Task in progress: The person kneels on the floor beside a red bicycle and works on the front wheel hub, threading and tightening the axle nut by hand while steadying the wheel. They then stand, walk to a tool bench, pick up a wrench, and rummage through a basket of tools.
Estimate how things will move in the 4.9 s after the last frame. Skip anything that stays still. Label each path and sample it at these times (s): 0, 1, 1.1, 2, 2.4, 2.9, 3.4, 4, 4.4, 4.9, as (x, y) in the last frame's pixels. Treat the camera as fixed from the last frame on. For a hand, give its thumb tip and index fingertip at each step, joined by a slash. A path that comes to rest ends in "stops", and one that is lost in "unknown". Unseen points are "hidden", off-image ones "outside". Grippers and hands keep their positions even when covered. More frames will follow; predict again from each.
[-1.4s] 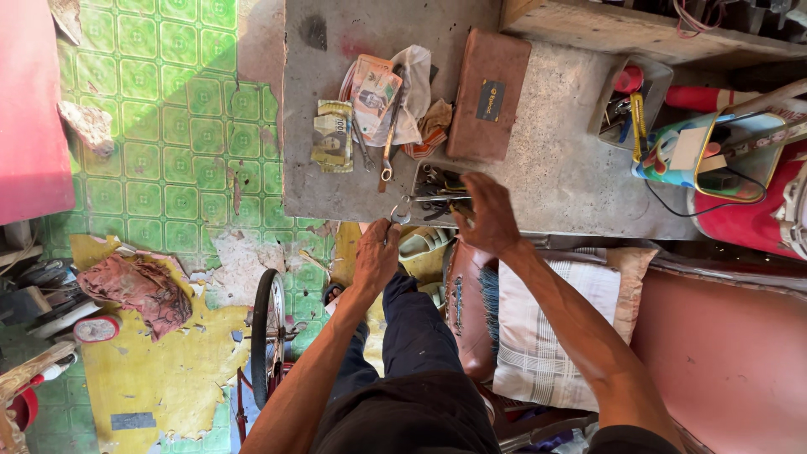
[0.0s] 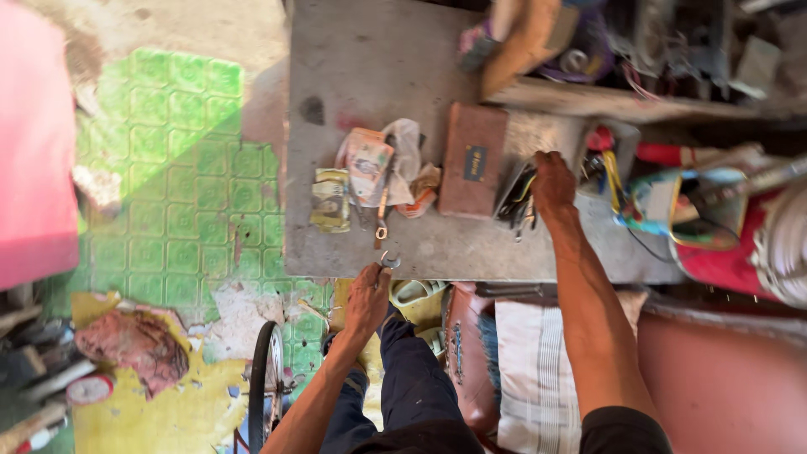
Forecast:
silver combination wrench: (380, 276) (199, 416) outside outside outside outside outside outside outside outside
left hand: (388, 264)/(383, 272) (160, 415)/(180, 406) outside outside outside outside outside outside outside outside
right hand: (538, 166)/(534, 150) (190, 413)/(182, 407) outside/(168, 453) outside outside outside outside outside outside outside

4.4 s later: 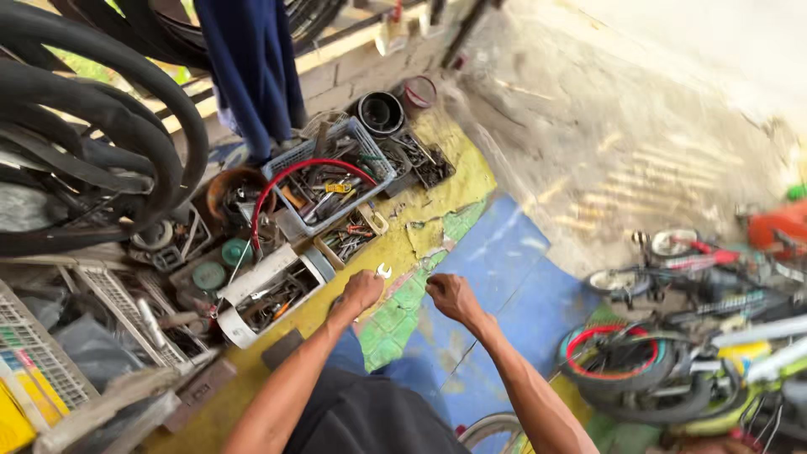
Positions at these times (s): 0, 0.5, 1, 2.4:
silver combination wrench: (363, 293) (373, 253) (417, 271) (407, 269)
left hand: (389, 268)/(378, 278) (378, 228)/(375, 238) (397, 250)/(404, 257) (399, 263)/(400, 263)
right hand: (419, 279)/(420, 276) (416, 225)/(413, 222) (430, 219)/(426, 217) (362, 243)/(353, 233)

